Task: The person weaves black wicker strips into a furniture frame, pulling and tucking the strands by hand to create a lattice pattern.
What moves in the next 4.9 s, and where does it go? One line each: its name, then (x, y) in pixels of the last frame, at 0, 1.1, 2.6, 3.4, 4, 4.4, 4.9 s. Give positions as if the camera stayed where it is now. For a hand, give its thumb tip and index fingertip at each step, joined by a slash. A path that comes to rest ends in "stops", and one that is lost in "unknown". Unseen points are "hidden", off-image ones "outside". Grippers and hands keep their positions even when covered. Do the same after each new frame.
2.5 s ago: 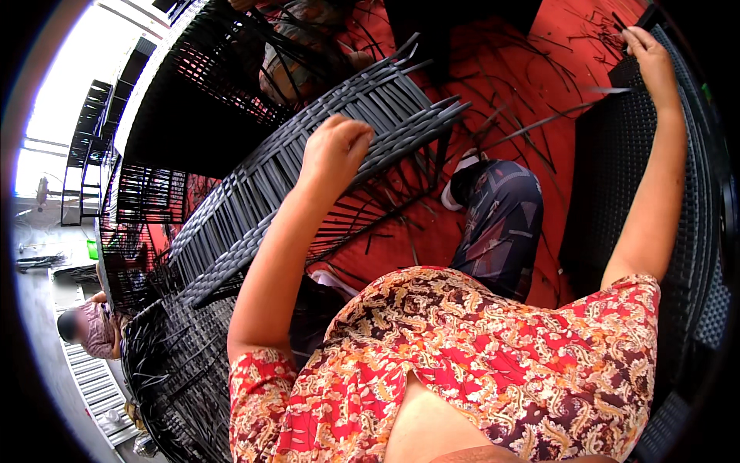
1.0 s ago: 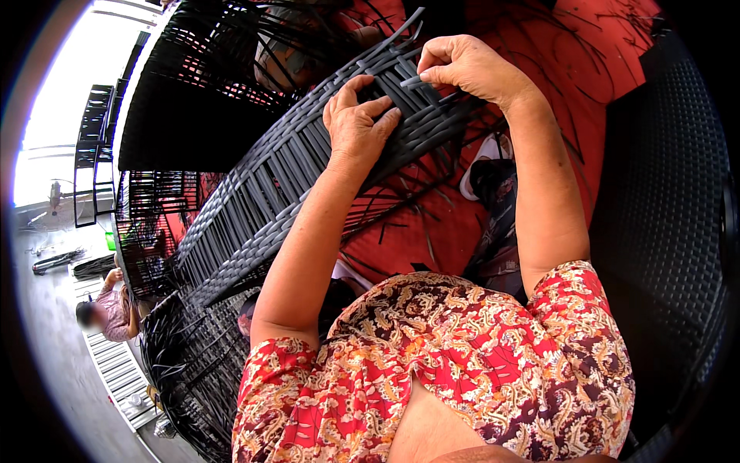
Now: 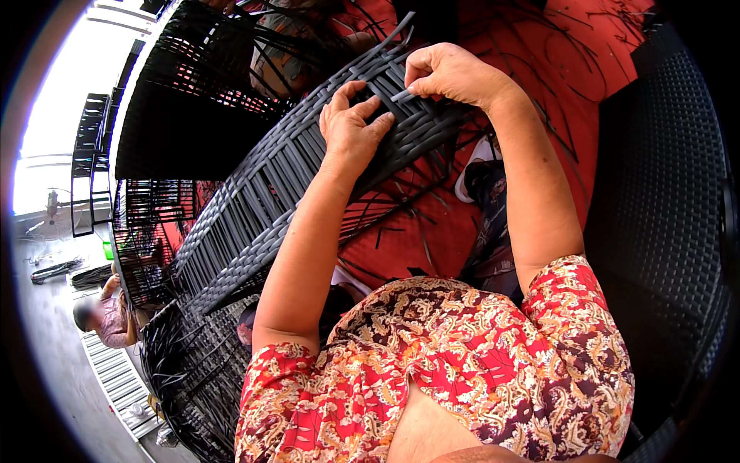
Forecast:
dark grey wicker strip: (404, 95) (395, 99) (382, 95) (375, 96) (359, 103) (352, 108) (353, 107)
left hand: (388, 118)/(379, 102) (383, 107)/(380, 105) (375, 104)/(375, 89) (370, 111)/(367, 109) (353, 107)/(348, 101) (331, 143)/(329, 130) (350, 115)/(335, 118)
right hand: (413, 90)/(414, 90) (403, 93)/(405, 92) (390, 95)/(389, 94) (389, 90)/(385, 84) (359, 105)/(373, 104) stops

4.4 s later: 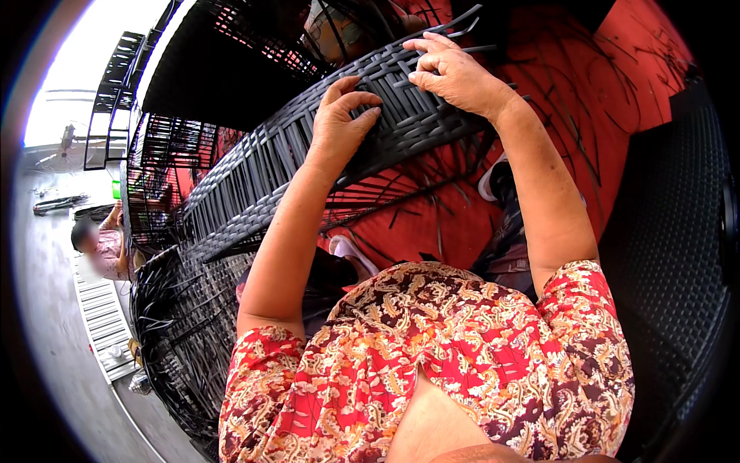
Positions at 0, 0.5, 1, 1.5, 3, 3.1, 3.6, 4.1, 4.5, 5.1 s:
dark grey wicker strip: (407, 81) (406, 81) (407, 78) (400, 83) (377, 97) (378, 97) (380, 96) (385, 92) (381, 100) (378, 106)
left hand: (377, 111)/(378, 99) (400, 89)/(384, 89) (398, 83)/(393, 79) (392, 83)/(391, 76) (370, 105)/(362, 100) (372, 105)/(365, 100) (370, 104)/(369, 100) (379, 102)/(374, 102) (369, 101)/(367, 96) (373, 112)/(371, 104)
right hand: (413, 77)/(425, 83) (414, 75)/(426, 81) (414, 73)/(424, 78) (408, 82)/(419, 86) (387, 93)/(401, 94) (388, 93)/(401, 94) (391, 87)/(404, 91) (395, 85)/(407, 92) (390, 96)/(401, 97) (386, 101)/(389, 98)

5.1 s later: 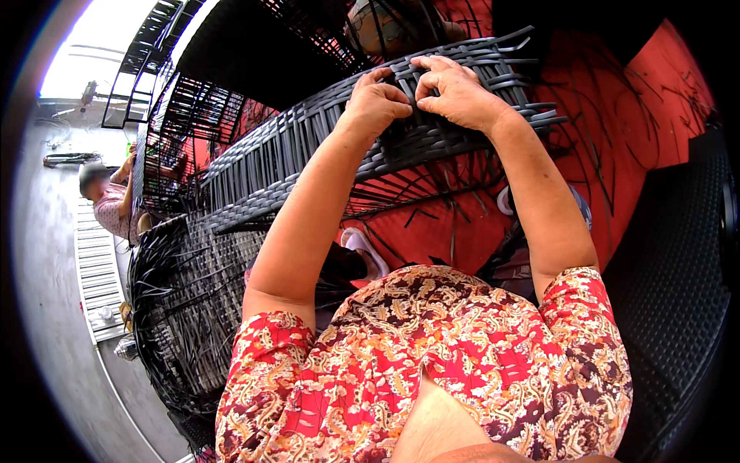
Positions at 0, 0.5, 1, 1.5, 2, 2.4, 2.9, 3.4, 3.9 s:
dark grey wicker strip: (415, 106) (390, 107) (388, 107) (389, 107) (388, 102) (386, 108) (383, 113) (380, 110) (385, 118)
left hand: (409, 111)/(408, 103) (386, 114)/(384, 107) (376, 113)/(372, 110) (381, 113)/(371, 112) (375, 100)/(360, 100) (377, 110)/(363, 110) (372, 115)/(359, 110) (377, 109)/(374, 109) (382, 125)/(383, 119)
right hand: (424, 103)/(427, 100) (392, 101)/(401, 105) (398, 101)/(411, 104) (395, 101)/(408, 104) (394, 102)/(407, 105) (391, 104)/(403, 106) (387, 106)/(393, 103) (384, 106)/(388, 105) (389, 112)/(393, 111)

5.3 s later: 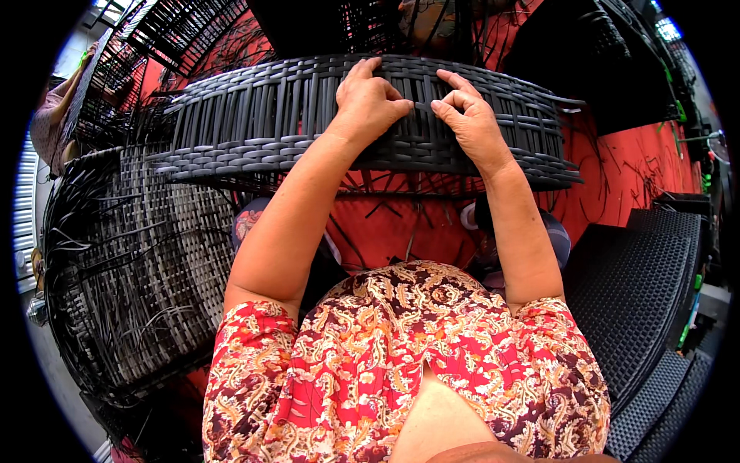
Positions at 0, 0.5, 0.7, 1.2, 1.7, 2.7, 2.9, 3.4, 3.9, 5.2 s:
dark grey wicker strip: (423, 106) (423, 106) (423, 106) (429, 104) (421, 112) (413, 99) (396, 93) (388, 100) (402, 97) (399, 99)
left hand: (406, 106)/(397, 98) (408, 109)/(400, 102) (409, 109)/(403, 103) (404, 116)/(415, 107) (412, 118)/(413, 110) (392, 94)/(394, 92) (387, 98)/(388, 97) (385, 100)/(384, 92) (382, 99)/(372, 94) (374, 114)/(385, 107)
right hand: (434, 106)/(438, 113) (434, 105)/(439, 111) (433, 105)/(438, 110) (437, 104)/(440, 110) (426, 111)/(430, 116) (434, 101)/(432, 94) (410, 99)/(406, 90) (394, 98)/(396, 102) (406, 90)/(409, 99) (405, 94)/(408, 96)

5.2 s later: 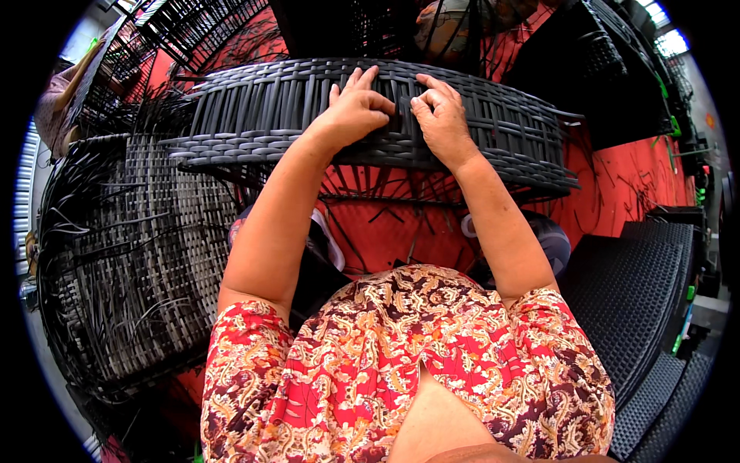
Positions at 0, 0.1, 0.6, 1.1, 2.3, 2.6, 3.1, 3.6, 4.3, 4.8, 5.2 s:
dark grey wicker strip: (407, 108) (407, 108) (398, 111) (396, 114) (381, 98) (381, 96) (381, 106) (373, 112) (367, 109) (353, 112) (350, 118)
left hand: (383, 121)/(392, 114) (381, 119)/(393, 113) (387, 117)/(396, 106) (384, 119)/(383, 110) (369, 110)/(356, 98) (369, 110)/(355, 102) (369, 103)/(368, 98) (362, 115)/(366, 105) (358, 113)/(355, 109) (333, 114)/(334, 110) (333, 114)/(334, 111)
right hand: (413, 103)/(416, 105) (413, 104)/(417, 106) (402, 117)/(404, 120) (399, 117)/(402, 117) (385, 101)/(390, 109) (386, 99)/(392, 110) (383, 107)/(388, 113) (377, 113)/(382, 114) (376, 115)/(386, 106) (371, 112)/(377, 106) (369, 111)/(372, 103)

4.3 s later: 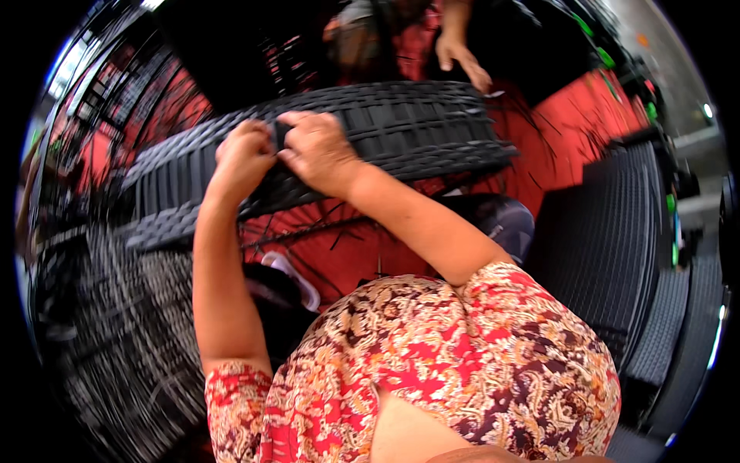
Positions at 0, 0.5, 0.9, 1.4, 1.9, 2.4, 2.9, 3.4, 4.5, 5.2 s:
dark grey wicker strip: (277, 153) (265, 160) (266, 166) (266, 164) (384, 139) (391, 125) (389, 121) (395, 119) stops
left hand: (272, 158)/(268, 155) (249, 167)/(249, 162) (250, 166)/(251, 162) (247, 165)/(247, 161) (238, 162)/(240, 160) (223, 163)/(225, 161) stops
right hand: (286, 156)/(293, 145) (280, 155)/(285, 147) (280, 154)/(282, 145) (287, 154)/(281, 138) (498, 120)/(490, 121) (490, 114)/(481, 105) (492, 108)/(474, 103) (505, 109)/(499, 106) (516, 109)/(511, 110) (527, 120)/(521, 117)

